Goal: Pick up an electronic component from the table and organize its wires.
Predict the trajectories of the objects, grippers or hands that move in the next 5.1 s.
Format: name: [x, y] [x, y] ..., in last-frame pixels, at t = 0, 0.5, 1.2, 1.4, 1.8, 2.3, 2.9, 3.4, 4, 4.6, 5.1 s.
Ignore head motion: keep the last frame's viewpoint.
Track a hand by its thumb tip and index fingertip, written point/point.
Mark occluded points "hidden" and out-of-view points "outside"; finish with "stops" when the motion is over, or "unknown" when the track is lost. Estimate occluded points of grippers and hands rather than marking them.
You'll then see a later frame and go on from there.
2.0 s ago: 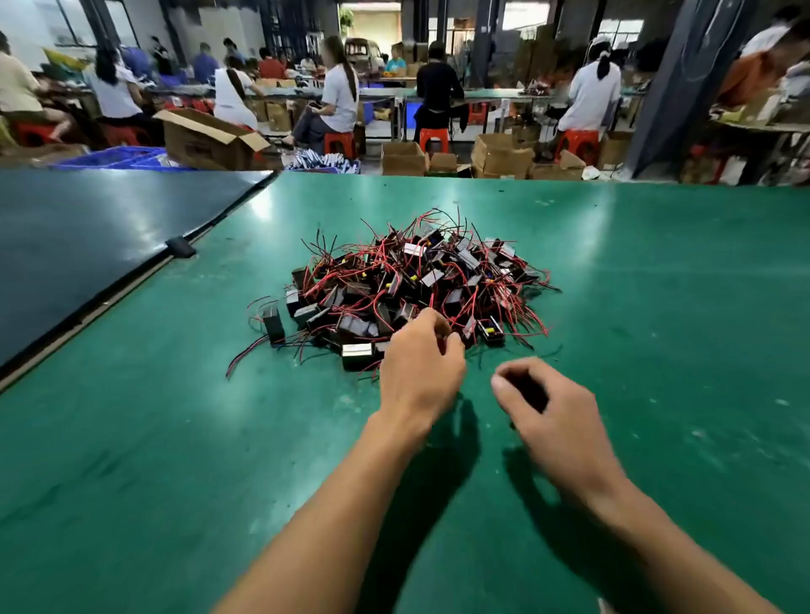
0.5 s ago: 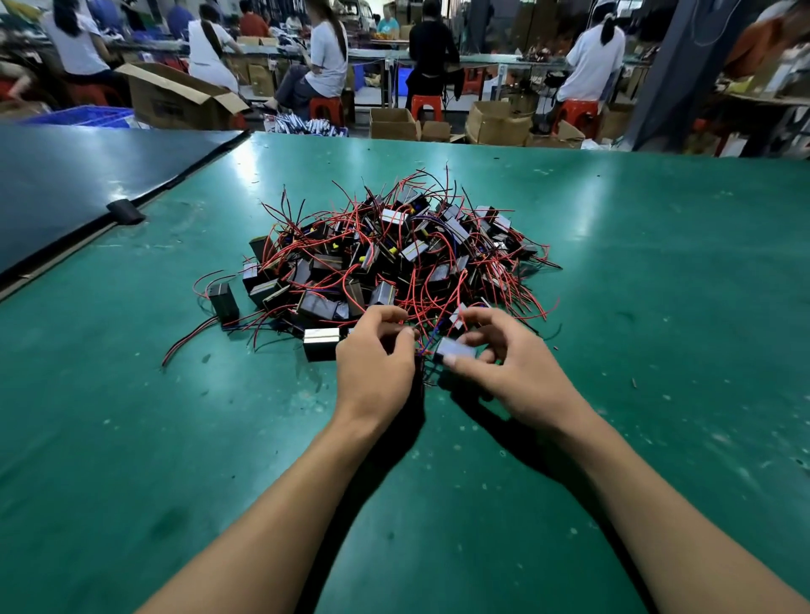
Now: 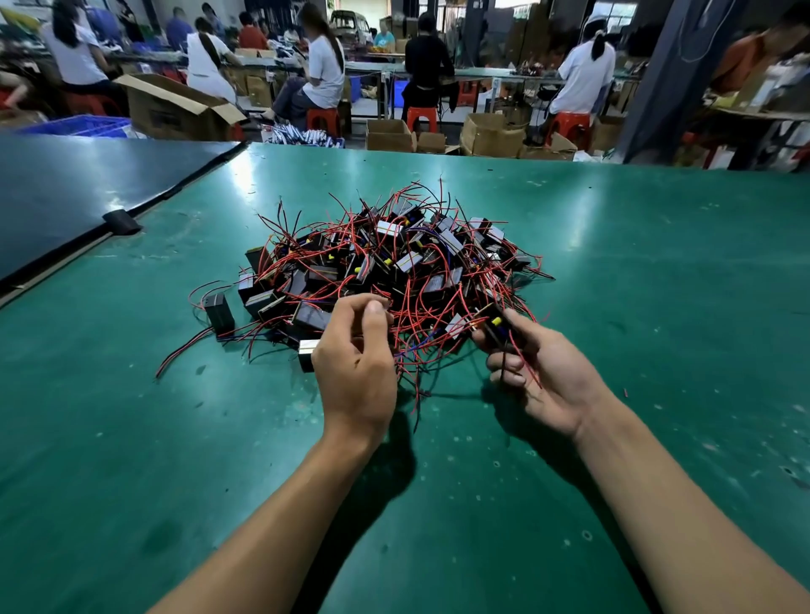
black component with red and black wires: [497, 329] [476, 343] [440, 366] [435, 375] [438, 385] [438, 389] hidden hidden hidden hidden hidden
black component with red and black wires: [477, 324] [477, 324] [477, 324] [477, 324] [479, 325] [516, 368] [552, 397] [530, 372] [533, 387] [536, 402] [519, 384]
left hand: [373, 304]/[389, 306] [419, 342]/[423, 344] [432, 326]/[438, 322] [430, 330]/[437, 334] [437, 345]/[436, 348] [432, 350]/[444, 338] [458, 368]/[459, 367] [437, 318]/[440, 298] [453, 378]/[450, 372] [446, 373]/[451, 366] [464, 386]/[455, 377]
right hand: [498, 312]/[475, 331] [482, 321]/[484, 338] [444, 327]/[433, 361] [498, 328]/[489, 337] [511, 319]/[508, 322] [512, 323]/[518, 356] [585, 340]/[596, 314] [500, 378]/[492, 361] [518, 384]/[503, 351] [560, 391]/[542, 376] [480, 377]/[478, 362]

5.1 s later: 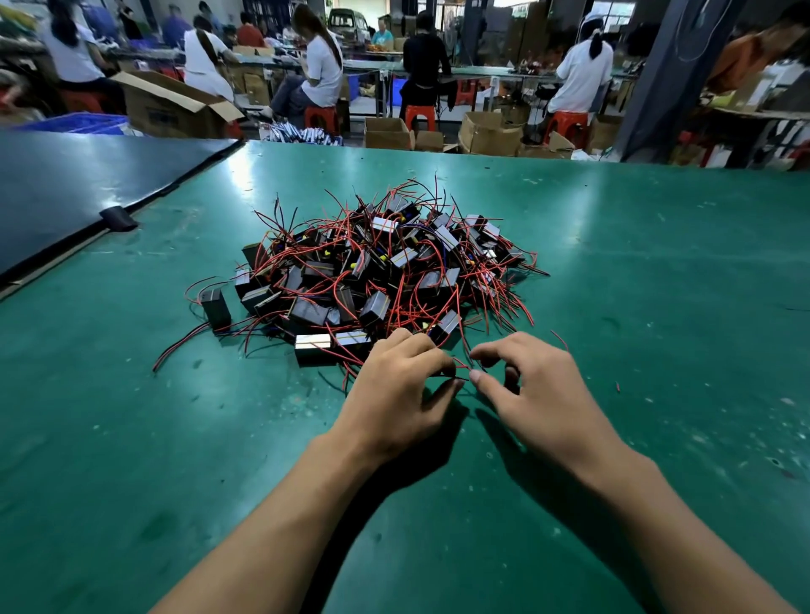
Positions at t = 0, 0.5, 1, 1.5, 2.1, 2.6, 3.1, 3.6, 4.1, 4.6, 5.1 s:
black component with red and black wires: [511, 377] [545, 381] [540, 384] [527, 389] hidden hidden [529, 391] [526, 395] [527, 393] [539, 389] [542, 383]
left hand: [457, 380]/[448, 371] [441, 365]/[437, 359] [452, 361]/[457, 346] [464, 352]/[469, 349] [476, 362]/[475, 357] [486, 359]/[483, 362] [481, 365]/[478, 361] [485, 371]/[484, 365] stops
right hand: [473, 371]/[471, 356] [514, 369]/[504, 350] [496, 367]/[497, 368] [484, 369]/[486, 372] [486, 370]/[487, 375] [485, 374]/[480, 374] [484, 358]/[489, 369] [490, 355]/[492, 376] [493, 353]/[492, 376] [492, 376]/[485, 355] [492, 371]/[492, 371]

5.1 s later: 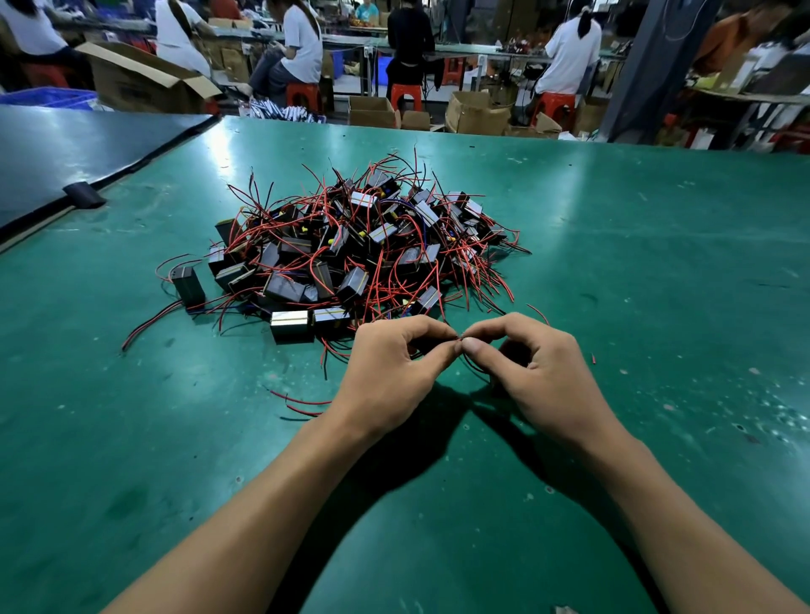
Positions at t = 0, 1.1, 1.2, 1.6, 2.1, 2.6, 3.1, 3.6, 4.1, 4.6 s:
left hand: [461, 342]/[458, 338] [454, 347]/[454, 352] [456, 349]/[454, 354] [458, 350]/[458, 355] [456, 346]/[458, 346] [455, 349]/[457, 352] [454, 344]/[455, 345] [438, 330]/[436, 317] [430, 322]/[430, 311] [440, 332]/[439, 323]
right hand: [466, 343]/[466, 343] [466, 354]/[467, 338] [468, 353]/[464, 338] [466, 348]/[468, 345] [468, 342]/[476, 344] [468, 350]/[469, 339] [466, 342]/[468, 352] [475, 326]/[469, 330] [464, 340]/[457, 323] [477, 346]/[467, 326]

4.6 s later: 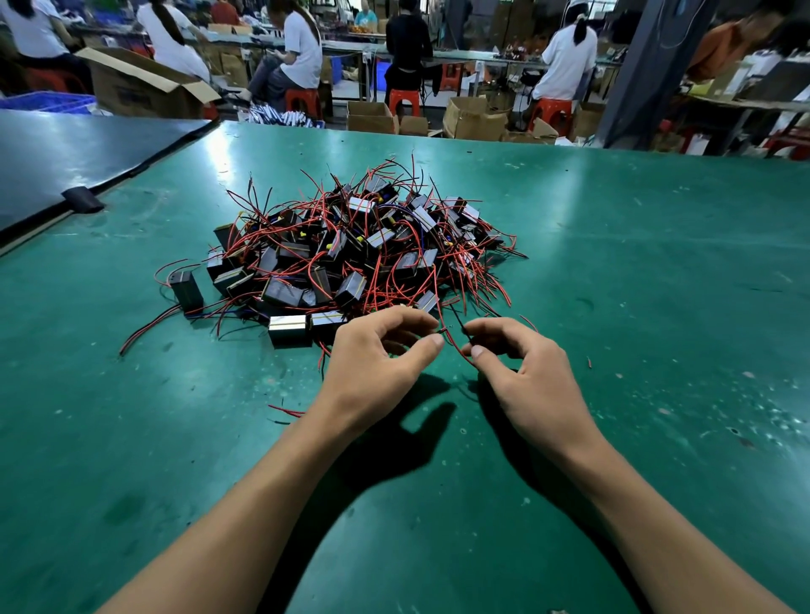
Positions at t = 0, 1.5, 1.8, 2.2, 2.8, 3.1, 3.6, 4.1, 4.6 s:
left hand: [437, 338]/[436, 328] [428, 335]/[432, 318] [431, 345]/[438, 334] [442, 341]/[444, 334] [436, 333]/[436, 327] [437, 328]/[437, 318] [441, 329]/[443, 328] [450, 341]/[452, 332] [457, 343]/[454, 342]
right hand: [474, 351]/[464, 331] [462, 353]/[459, 333] [458, 353]/[459, 336] [465, 350]/[464, 333] [461, 352]/[461, 341] [457, 353]/[456, 344] [457, 346]/[459, 340] [455, 336]/[461, 337] [465, 334]/[471, 360]

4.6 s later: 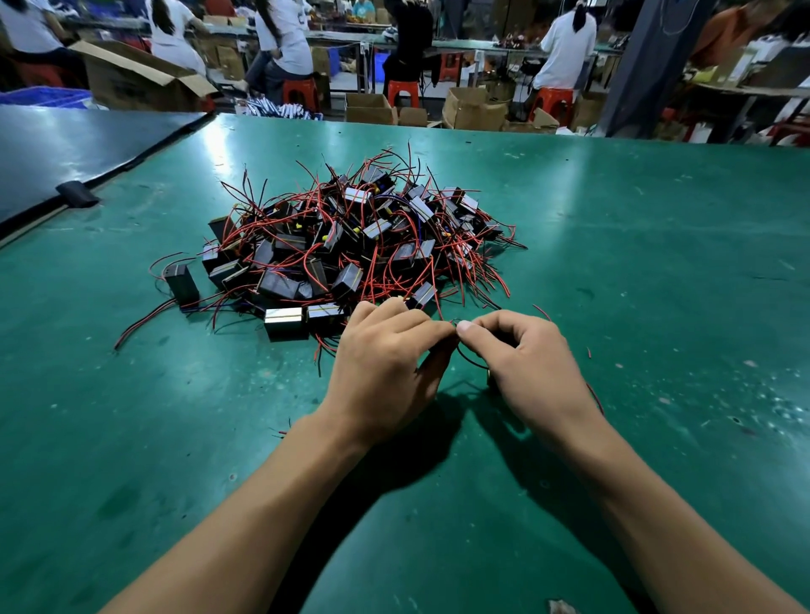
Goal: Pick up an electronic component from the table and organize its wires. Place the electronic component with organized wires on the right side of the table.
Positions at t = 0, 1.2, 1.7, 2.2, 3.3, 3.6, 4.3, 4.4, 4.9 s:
black component with red and black wires: hidden hidden hidden [428, 373] [548, 341] [586, 325] [578, 317] stops
black component with red and black wires: hidden [513, 365] [501, 348] [533, 334] [634, 376] [666, 375] [655, 373] stops
left hand: [451, 331]/[448, 330] [449, 341]/[451, 333] [449, 338]/[452, 337] [427, 315]/[427, 310] [408, 321]/[410, 331] [411, 324]/[412, 331] [412, 333]/[416, 327] [413, 331]/[414, 327] [414, 337]/[410, 335]
right hand: [460, 323]/[465, 349] [461, 344]/[457, 325] [458, 333]/[464, 352] [492, 321]/[497, 338] [505, 327]/[513, 338] [549, 316]/[549, 314] [473, 340]/[469, 338] [466, 344]/[461, 338] [399, 296]/[426, 277]

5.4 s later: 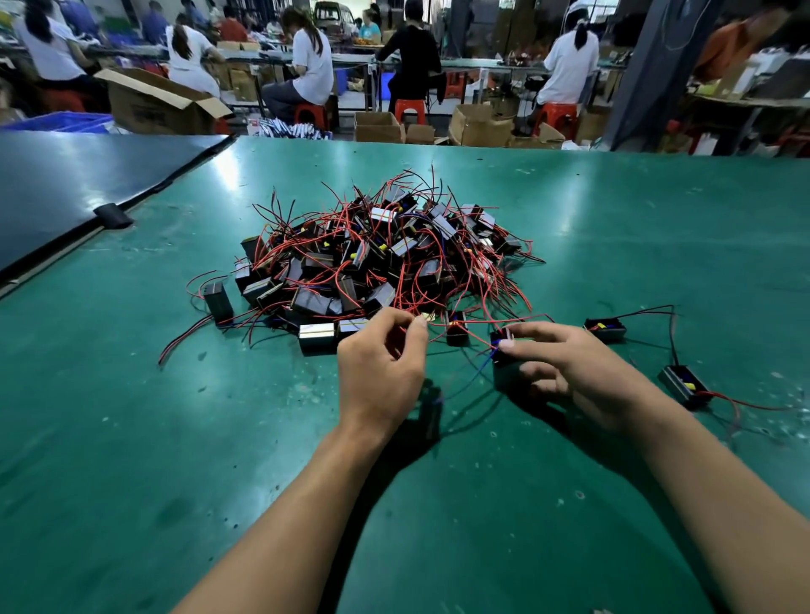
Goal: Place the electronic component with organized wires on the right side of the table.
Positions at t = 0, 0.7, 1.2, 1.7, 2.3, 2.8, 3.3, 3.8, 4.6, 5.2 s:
black component with red, black and blue wires: [504, 344] [477, 376] [462, 383] [450, 364] [454, 346] [431, 336] [456, 365] hidden hidden hidden
black component with red and black wires: [457, 329] [457, 329] [479, 347] [496, 315] [549, 290] [563, 319] [542, 390] [561, 415] hidden hidden
left hand: [419, 316]/[421, 332] [503, 388]/[469, 367] [486, 405]/[457, 358] [461, 379]/[447, 368] [448, 346]/[458, 350] [428, 335]/[434, 337] [454, 351]/[455, 352] [472, 364]/[472, 348] [441, 363]/[451, 355] [469, 331]/[473, 334]
right hand: [499, 350]/[496, 337] [490, 346]/[492, 351] [460, 326]/[472, 337] [493, 287]/[485, 291] [546, 284]/[547, 258] [564, 305]/[558, 282] [527, 382]/[523, 375] [565, 358]/[545, 350] [511, 368]/[511, 360] [486, 366]/[491, 345]

